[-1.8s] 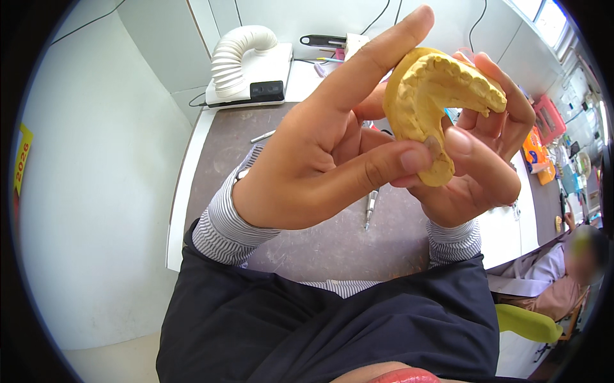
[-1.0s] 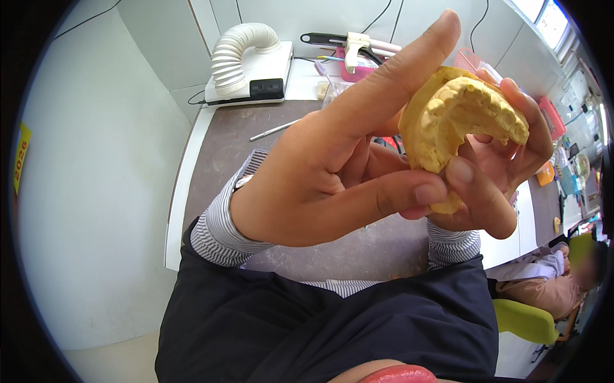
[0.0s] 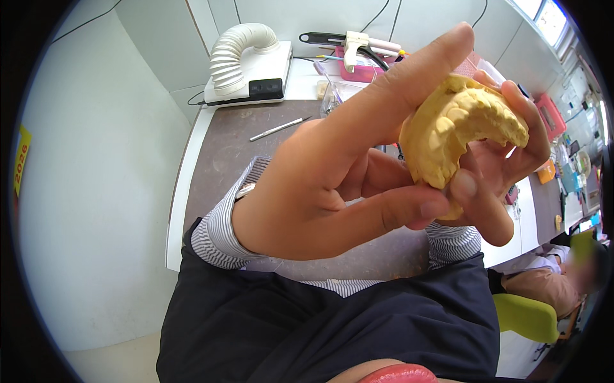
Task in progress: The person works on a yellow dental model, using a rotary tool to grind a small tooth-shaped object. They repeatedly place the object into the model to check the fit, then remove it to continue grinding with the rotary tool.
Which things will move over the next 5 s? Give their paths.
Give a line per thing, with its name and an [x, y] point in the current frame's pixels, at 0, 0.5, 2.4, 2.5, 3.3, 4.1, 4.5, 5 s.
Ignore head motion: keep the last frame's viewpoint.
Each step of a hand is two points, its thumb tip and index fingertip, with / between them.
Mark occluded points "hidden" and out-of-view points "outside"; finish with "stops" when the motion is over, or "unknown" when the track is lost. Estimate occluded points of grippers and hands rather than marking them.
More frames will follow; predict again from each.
yellow dental model: [455, 129] [463, 136] [473, 162] [473, 162] [395, 152] [382, 129] [379, 147] [375, 147]
small tooth-shaped crown: [443, 189] [440, 200] [433, 180] [432, 179] [362, 128] hidden hidden hidden
left hand: [438, 205]/[441, 36] [436, 211]/[445, 35] [432, 212]/[453, 121] [431, 210]/[453, 122] [355, 141]/[391, 103] [357, 91]/[377, 87] [350, 107]/[368, 93] [338, 106]/[357, 90]
right hand: [427, 171]/[472, 171] [427, 152]/[473, 172] [474, 182]/[498, 247] [472, 182]/[499, 250] [358, 204]/[398, 91] [355, 162]/[402, 81] [347, 186]/[405, 90] [347, 200]/[372, 138]

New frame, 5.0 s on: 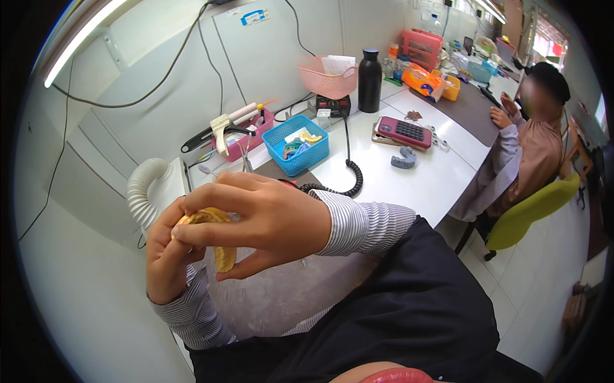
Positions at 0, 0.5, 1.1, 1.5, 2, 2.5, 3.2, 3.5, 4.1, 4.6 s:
yellow dental model: [217, 228] [221, 247] [223, 247] [221, 241] [224, 238] [226, 228] [223, 221] [223, 229] [212, 233] [212, 222]
small tooth-shaped crown: hidden hidden hidden hidden hidden hidden [207, 207] [206, 214] [206, 229] [194, 216]
left hand: [181, 222]/[198, 195] [182, 230]/[194, 205] [193, 228]/[203, 196] [201, 230]/[210, 211] [210, 229]/[212, 205] [219, 220]/[190, 196] [210, 226]/[183, 189] [198, 228]/[210, 188] [199, 245]/[195, 191] [201, 226]/[169, 188]
right hand: [225, 268]/[184, 238] [225, 267]/[198, 233] [227, 267]/[188, 231] [231, 269]/[188, 231] [235, 266]/[194, 228] [232, 265]/[196, 210] [245, 278]/[200, 194] [240, 272]/[197, 207] [227, 271]/[195, 213] [229, 259]/[200, 194]

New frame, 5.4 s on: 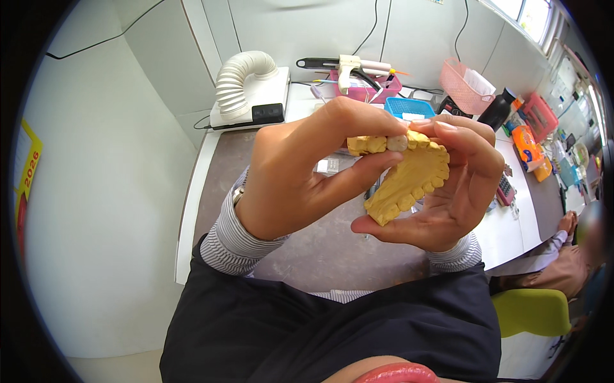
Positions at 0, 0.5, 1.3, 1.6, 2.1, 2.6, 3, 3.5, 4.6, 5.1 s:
yellow dental model: [408, 170] [399, 163] [344, 212] [345, 217] [342, 214] [339, 214] [337, 215] [335, 214] [331, 224] [327, 227]
small tooth-shaped crown: [396, 144] [381, 133] [331, 202] [334, 210] [338, 212] [339, 219] [336, 219] [334, 219] [327, 213] [323, 216]
left hand: [391, 162]/[393, 127] [370, 136]/[380, 110] [327, 212]/[330, 196] [328, 218]/[334, 203] [334, 219]/[343, 198] [330, 227]/[338, 195] [327, 226]/[336, 195] [327, 227]/[332, 196] [321, 222]/[326, 205] [314, 227]/[319, 208]
right hand: [357, 226]/[447, 119] [355, 220]/[424, 118] [339, 244]/[343, 192] [342, 252]/[347, 196] [337, 239]/[353, 201] [349, 230]/[348, 191] [352, 223]/[344, 197] [351, 224]/[342, 196] [339, 219]/[336, 207] [335, 218]/[330, 212]

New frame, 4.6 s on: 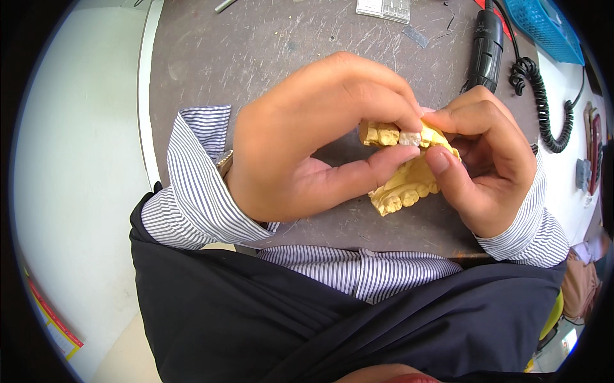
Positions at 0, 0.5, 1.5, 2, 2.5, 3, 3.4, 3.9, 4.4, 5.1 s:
yellow dental model: [414, 167] [401, 173] [378, 189] [355, 200] [327, 204] [297, 206] [274, 197] [247, 185] [222, 169] [273, 219]
small tooth-shaped crown: [410, 139] [396, 141] [369, 150] [339, 157] [313, 165] [290, 171] [267, 164] [243, 154] [221, 142] [251, 139]
left hand: [390, 151]/[412, 121] [371, 159]/[389, 122] [331, 204]/[359, 133] [316, 198]/[338, 154] [296, 205]/[309, 164] [275, 207]/[283, 160] [260, 201]/[251, 140] [239, 189]/[227, 137] [221, 176]/[205, 125] [248, 217]/[248, 160]
right hand: [433, 157]/[427, 117] [425, 151]/[413, 128] [399, 152]/[400, 164] [377, 144]/[380, 178] [341, 147]/[345, 185] [309, 152]/[324, 186] [283, 147]/[306, 179] [252, 138]/[276, 169] [223, 126]/[249, 153] [286, 120]/[313, 190]

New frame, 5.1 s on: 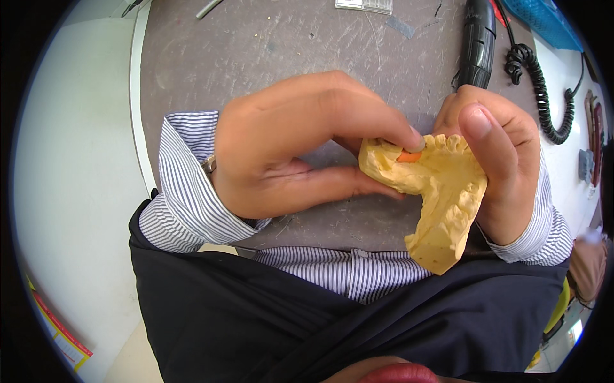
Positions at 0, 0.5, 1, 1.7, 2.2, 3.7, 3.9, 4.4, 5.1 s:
yellow dental model: [435, 190] [430, 150] [413, 111] [558, 152] stops
small tooth-shaped crown: [362, 121] [416, 119] [409, 90] [435, 71] [452, 75] [589, 182] [596, 190] [598, 193] [596, 197]
left hand: [375, 197]/[404, 137] [384, 156]/[407, 94] [394, 100]/[406, 80] [427, 84]/[441, 59] [444, 91]/[458, 65] [581, 194]/[594, 176] [589, 197]/[599, 183] [592, 201]/[601, 190] [590, 202]/[598, 192]
right hand: [471, 107]/[451, 165] [453, 106]/[447, 129] [423, 98]/[431, 93] [451, 69]/[452, 47] [473, 76]/[474, 58] unknown

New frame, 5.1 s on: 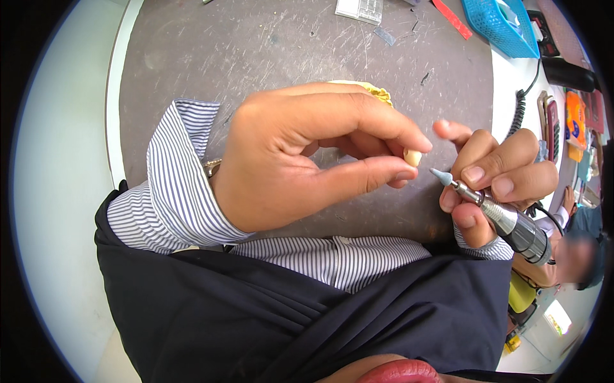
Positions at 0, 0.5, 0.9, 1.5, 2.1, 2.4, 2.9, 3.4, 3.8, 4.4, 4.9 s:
small tooth-shaped crown: [413, 157] [451, 178] [466, 187] [481, 194] [487, 194] [489, 194] [490, 190] [492, 188] [493, 181] [507, 178] [510, 179]
black and silver rotary tool: [501, 216] [515, 217] [518, 218] [521, 217] [522, 214] [523, 214] [532, 211] [522, 225] [525, 211] [524, 203] [525, 201]
left hand: [385, 176]/[415, 142] [429, 187]/[451, 167] [447, 193]/[468, 177] [467, 198]/[482, 186] [475, 199]/[487, 188] [477, 200]/[489, 189] [481, 196]/[492, 185] [485, 194]/[492, 185] [490, 188]/[495, 177] [507, 178]/[509, 173] [510, 178]/[511, 177]
right hand: [447, 214]/[496, 193] [478, 214]/[502, 200] [483, 214]/[506, 202] [494, 214]/[512, 204] [497, 210]/[513, 203] [498, 212]/[514, 203] [523, 203]/[529, 197] [502, 214]/[514, 213] [511, 179]/[522, 182] [514, 182]/[520, 184] [516, 182]/[521, 183]

